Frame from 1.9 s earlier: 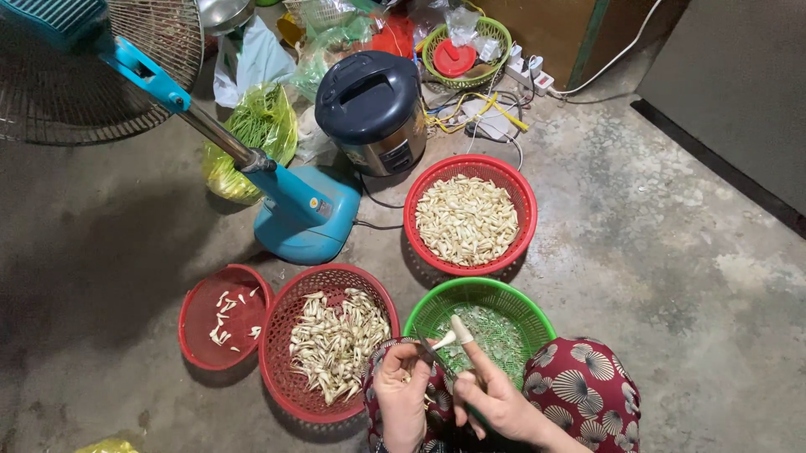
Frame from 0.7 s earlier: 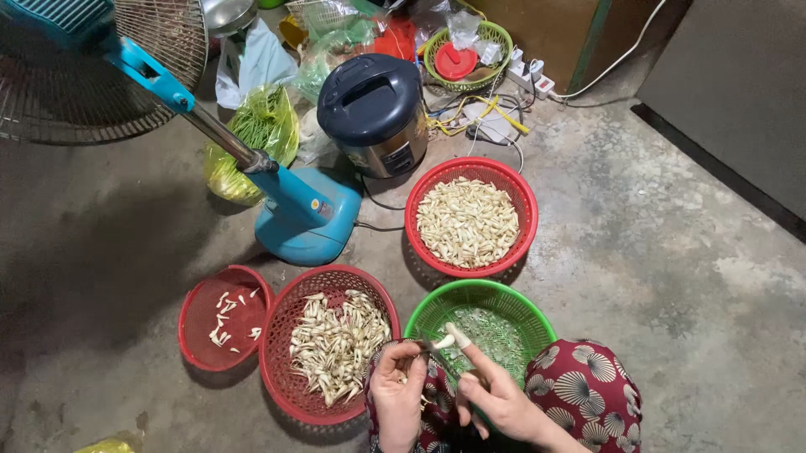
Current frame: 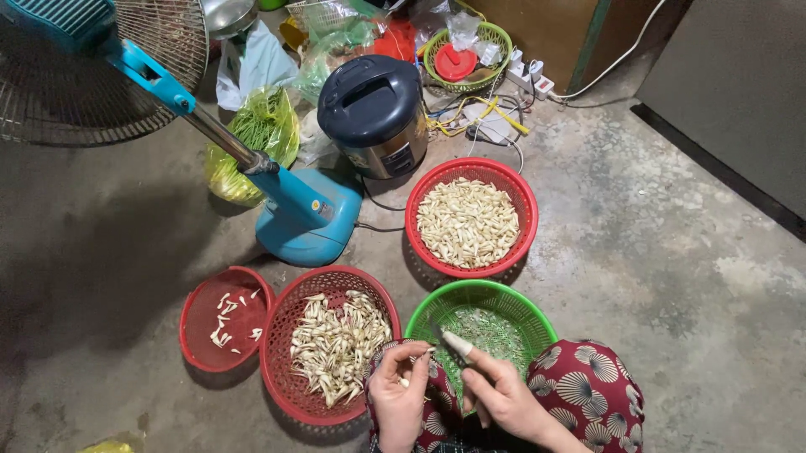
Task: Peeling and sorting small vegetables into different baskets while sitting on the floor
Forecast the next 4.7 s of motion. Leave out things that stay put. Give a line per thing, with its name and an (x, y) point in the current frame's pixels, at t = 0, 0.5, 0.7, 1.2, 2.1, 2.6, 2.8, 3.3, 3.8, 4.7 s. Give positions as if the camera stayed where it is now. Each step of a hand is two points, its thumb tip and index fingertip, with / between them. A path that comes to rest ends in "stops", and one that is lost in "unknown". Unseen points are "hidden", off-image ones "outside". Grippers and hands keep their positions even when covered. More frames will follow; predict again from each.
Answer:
green-handled knife: (463, 372) (466, 383) (457, 381) (462, 384) (458, 381) (456, 382) (454, 378) (486, 366) (459, 372) (455, 379)
small white scallion bulbs: (429, 351) (435, 347) (436, 347) (439, 346) (441, 342) (443, 342) (419, 363) (435, 341) (427, 350) (440, 341)
right hand: (467, 376)/(451, 336) (464, 376)/(445, 330) (460, 380)/(445, 333) (462, 379)/(453, 327) (462, 379)/(458, 322) (461, 380)/(461, 320) (461, 384)/(447, 335) (484, 354)/(474, 316) (462, 377)/(446, 336) (459, 381)/(456, 325)

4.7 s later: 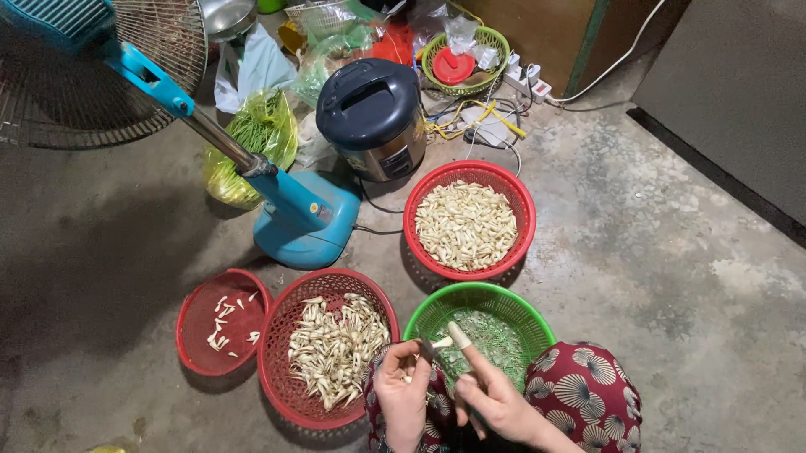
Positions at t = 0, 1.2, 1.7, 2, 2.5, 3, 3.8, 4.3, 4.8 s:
green-handled knife: (455, 383) (459, 374) (456, 378) (470, 374) (459, 374) (461, 373) (491, 363) (465, 390) (475, 388)
small white scallion bulbs: (440, 344) (428, 352) (437, 345) (434, 347) (432, 343) (428, 356) hidden hidden hidden
small white scallion bulbs: hidden hidden hidden hidden hidden hidden (334, 331) (419, 357) (416, 354)
left hand: (428, 365)/(420, 348) (429, 361)/(423, 353) (430, 364)/(425, 354) (429, 362)/(424, 351) (430, 355)/(424, 337) (431, 365)/(430, 354) (326, 326)/(335, 322) (429, 377)/(431, 353) (421, 359)/(424, 345)
right hand: (458, 384)/(455, 328) (464, 382)/(444, 344) (461, 384)/(448, 336) (471, 368)/(458, 332) (459, 375)/(441, 336) (465, 381)/(447, 340) (491, 355)/(477, 324) (460, 384)/(440, 345) (470, 378)/(450, 340)

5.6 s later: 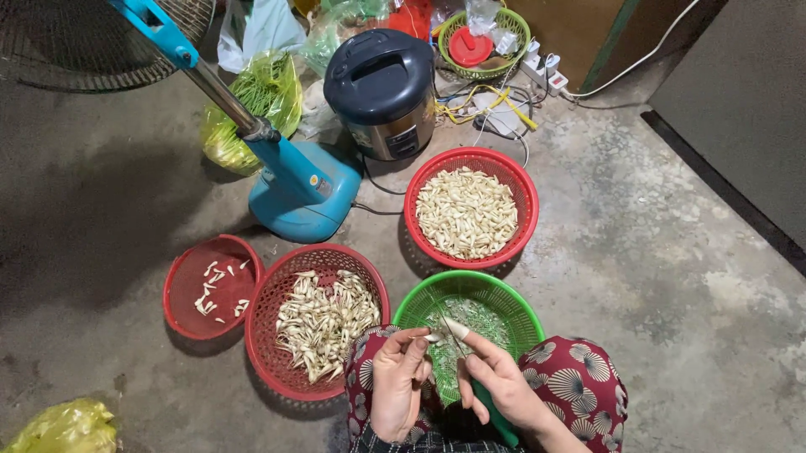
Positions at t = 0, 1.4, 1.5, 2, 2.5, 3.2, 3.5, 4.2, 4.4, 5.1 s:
green-handled knife: (470, 375) (469, 375) (469, 375) (471, 372) (464, 371) (454, 368) (452, 370) (447, 361) (469, 355) (474, 367)
small white scallion bulbs: (431, 337) (434, 337) (434, 339) (441, 343) (425, 335) (429, 333) (431, 336) (414, 345) hidden hidden
left hand: (422, 344)/(425, 334) (427, 345)/(424, 339) (427, 345)/(424, 339) (436, 350)/(433, 342) (426, 347)/(424, 333) (418, 343)/(416, 330) (421, 349)/(418, 335) (420, 353)/(421, 344) (443, 362)/(443, 356) (338, 299)/(342, 277)
right hand: (470, 357)/(448, 325) (467, 359)/(446, 331) (467, 361)/(448, 333) (470, 357)/(454, 336) (460, 366)/(445, 327) (457, 368)/(441, 329) (453, 369)/(440, 324) (454, 371)/(438, 328) (470, 356)/(462, 318) (472, 354)/(461, 322)

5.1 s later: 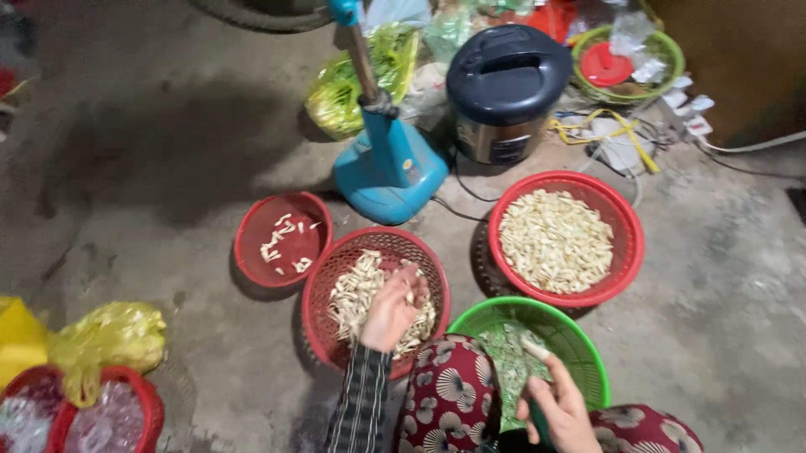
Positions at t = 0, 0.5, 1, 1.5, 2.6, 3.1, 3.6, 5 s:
green-handled knife: (531, 396) (514, 391) (520, 388) (518, 386) (512, 393) (528, 394) (536, 399) (521, 389)
small white scallion bulbs: (413, 284) (495, 337) (493, 346) (488, 353) (501, 348) (498, 353) stops
left hand: (409, 286)/(417, 266) (484, 337)/(486, 323) (489, 357)/(488, 340) (483, 362)/(483, 346) (487, 358)/(488, 343) (497, 363)/(493, 354) (494, 364)/(492, 348) (494, 368)/(489, 354)
right hand: (533, 383)/(528, 346) (514, 400)/(519, 341) (525, 395)/(516, 346) (522, 393)/(514, 350) (519, 394)/(526, 336) (531, 385)/(517, 346) (537, 380)/(539, 334) (524, 394)/(515, 355)

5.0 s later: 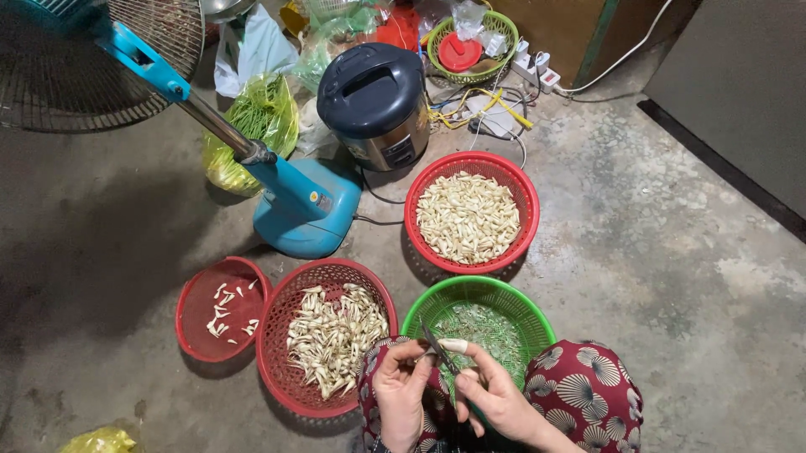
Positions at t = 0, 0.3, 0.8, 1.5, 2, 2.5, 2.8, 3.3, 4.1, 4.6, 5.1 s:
green-handled knife: (457, 374) (457, 371) (457, 376) (457, 371) (450, 373) (454, 376) (458, 378) (479, 367) (489, 351) (464, 379) (488, 393)
small white scallion bulbs: hidden hidden hidden hidden hidden hidden hidden hidden hidden (315, 346) (434, 357)
left hand: (431, 363)/(423, 352) (436, 365)/(428, 351) (420, 355)/(423, 350) (429, 360)/(434, 355) (423, 354)/(432, 349) (426, 352)/(426, 340) (430, 354)/(439, 336) (443, 379)/(448, 365) (234, 399)/(228, 391) (322, 352)/(319, 343) (431, 360)/(432, 347)
right hand: (460, 377)/(446, 343) (462, 374)/(450, 345) (461, 380)/(443, 343) (463, 369)/(448, 342) (453, 380)/(450, 324) (457, 379)/(444, 334) (461, 381)/(449, 335) (484, 367)/(476, 334) (495, 362)/(482, 328) (459, 374)/(440, 339) (483, 378)/(458, 342)

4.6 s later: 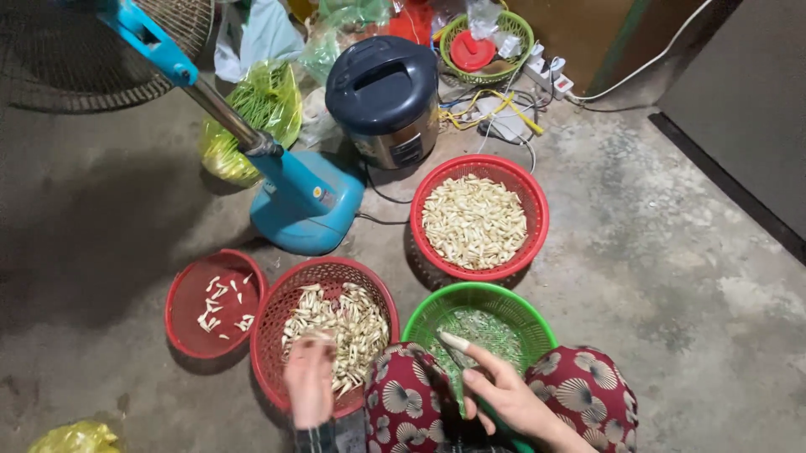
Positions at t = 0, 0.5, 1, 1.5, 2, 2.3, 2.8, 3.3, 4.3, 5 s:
green-handled knife: (471, 377) (496, 393) (488, 391) (470, 391) (472, 393) (471, 393) (468, 391) (475, 390) (492, 386) (467, 394)
small white scallion bulbs: (317, 338) (443, 355) (441, 356) (432, 372) (419, 370) (419, 372) (423, 376) (429, 367) (434, 367) (436, 365)
left hand: (324, 345)/(321, 335) (440, 358)/(441, 344) (462, 364)/(456, 345) (439, 380)/(451, 370) (438, 377)/(442, 367) (438, 379)/(442, 368) (437, 387)/(445, 378) (439, 376)/(445, 366) (439, 373)/(442, 367) (437, 378)/(435, 363)
right hand: (467, 373)/(447, 337) (492, 378)/(467, 341) (486, 375)/(464, 342) (475, 396)/(454, 354) (476, 403)/(455, 359) (475, 403)/(454, 361) (476, 400)/(457, 368) (477, 394)/(461, 345) (488, 383)/(473, 339) (471, 404)/(465, 340)

